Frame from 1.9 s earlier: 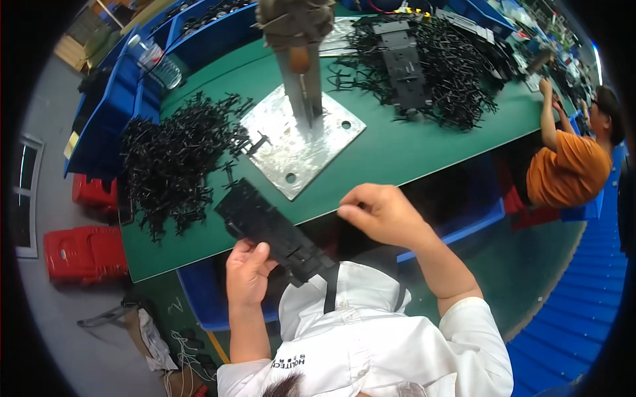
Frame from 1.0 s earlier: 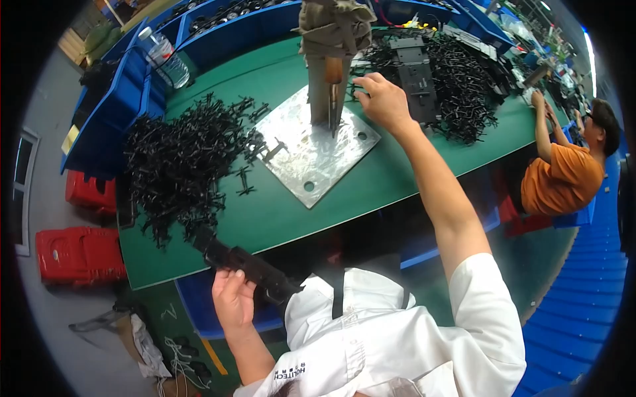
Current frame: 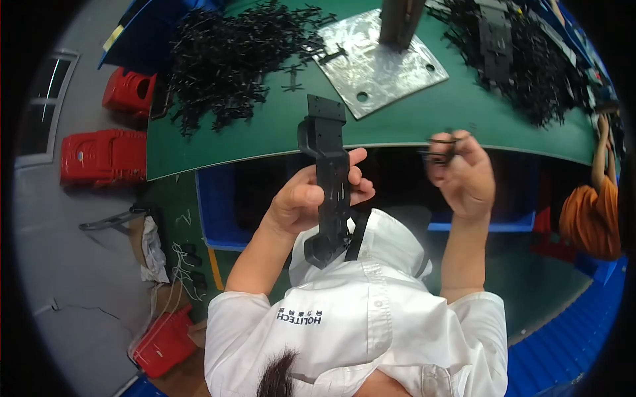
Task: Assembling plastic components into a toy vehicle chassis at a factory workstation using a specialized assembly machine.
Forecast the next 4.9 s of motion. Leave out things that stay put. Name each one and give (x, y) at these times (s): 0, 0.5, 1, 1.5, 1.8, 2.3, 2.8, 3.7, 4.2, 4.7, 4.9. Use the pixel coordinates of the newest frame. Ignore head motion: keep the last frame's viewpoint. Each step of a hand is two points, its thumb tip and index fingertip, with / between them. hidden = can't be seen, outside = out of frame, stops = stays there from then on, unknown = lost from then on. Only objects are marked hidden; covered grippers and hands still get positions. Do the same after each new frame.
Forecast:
black plastic toy chassis: (330, 181) (363, 183) (359, 180) (365, 183) (367, 180) (371, 182) (373, 187) stops
small black plastic axle piece: (439, 152) (391, 153) (382, 148) (384, 151) (386, 151) (387, 158) (381, 170) (383, 171) hidden hidden hidden
left hand: (316, 193)/(360, 154) (343, 179)/(381, 163) (344, 170)/(377, 151) (352, 179)/(379, 156) (354, 183)/(378, 158) (362, 187)/(373, 158) (371, 182)/(373, 150) (374, 184)/(374, 156) stops
right hand: (458, 156)/(454, 142) (405, 159)/(397, 148) (396, 156)/(393, 145) (400, 159)/(400, 150) (403, 162)/(403, 152) (404, 168)/(402, 157) (398, 172)/(396, 162) (399, 177)/(398, 161) (398, 181)/(381, 157) (398, 183)/(379, 164) (400, 181)/(384, 158)

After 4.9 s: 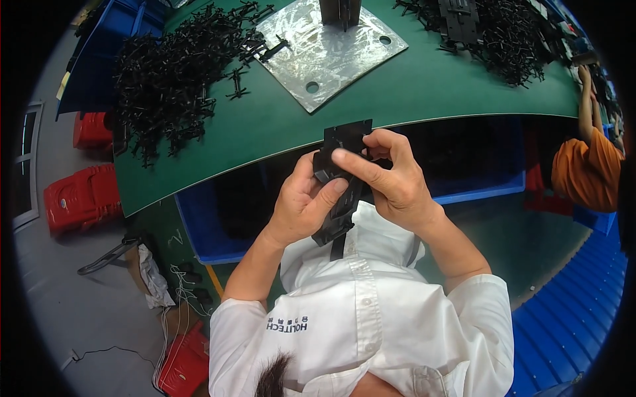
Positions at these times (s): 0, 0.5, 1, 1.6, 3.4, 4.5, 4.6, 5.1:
black plastic toy chassis: (343, 187) (344, 185) (346, 189) (344, 193) (342, 197) (338, 196) stops
left hand: (343, 184)/(339, 152) (344, 185)/(339, 154) (349, 178)/(344, 145) (345, 176)/(343, 148) (341, 162)/(348, 154) (332, 157)/(346, 154) (327, 155)/(345, 154) (333, 158)/(347, 155)
right hand: (369, 171)/(343, 153) (372, 170)/(349, 146) (375, 165)/(348, 140) (355, 169)/(350, 142) (363, 177)/(364, 151) (357, 180)/(367, 152) (356, 180)/(366, 153) (359, 175)/(367, 152)

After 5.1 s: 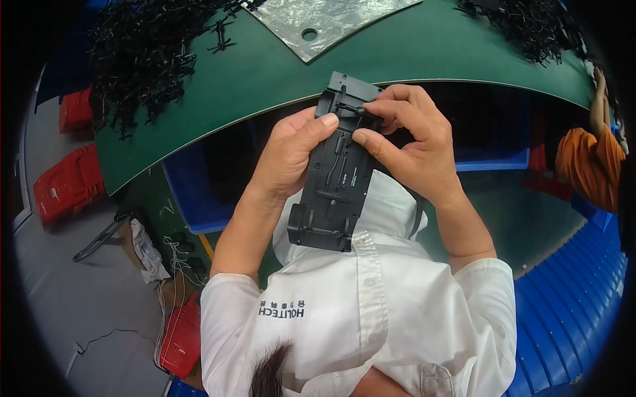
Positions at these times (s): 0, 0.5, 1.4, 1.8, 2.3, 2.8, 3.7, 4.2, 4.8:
black plastic toy chassis: (336, 164) (334, 166) (356, 159) (352, 158) (352, 155) (354, 153) (358, 154) (360, 142) (407, 135)
small black plastic axle piece: (349, 110) (348, 103) (376, 109) (375, 112) (373, 116) (369, 122) (368, 126) (375, 124) (424, 93)
left hand: (333, 115)/(349, 113) (326, 108)/(346, 109) (357, 121)/(364, 108) (357, 126)/(362, 108) (355, 138)/(356, 103) (351, 143)/(352, 106) (352, 149)/(352, 114) (372, 146)/(362, 107) (416, 160)/(428, 110)
right hand: (364, 136)/(374, 109) (375, 124)/(368, 102) (391, 125)/(385, 103) (389, 123)/(384, 102) (389, 126)/(384, 107) (391, 129)/(388, 111) (389, 133)/(390, 102) (391, 136)/(394, 96) (436, 114)/(417, 97)

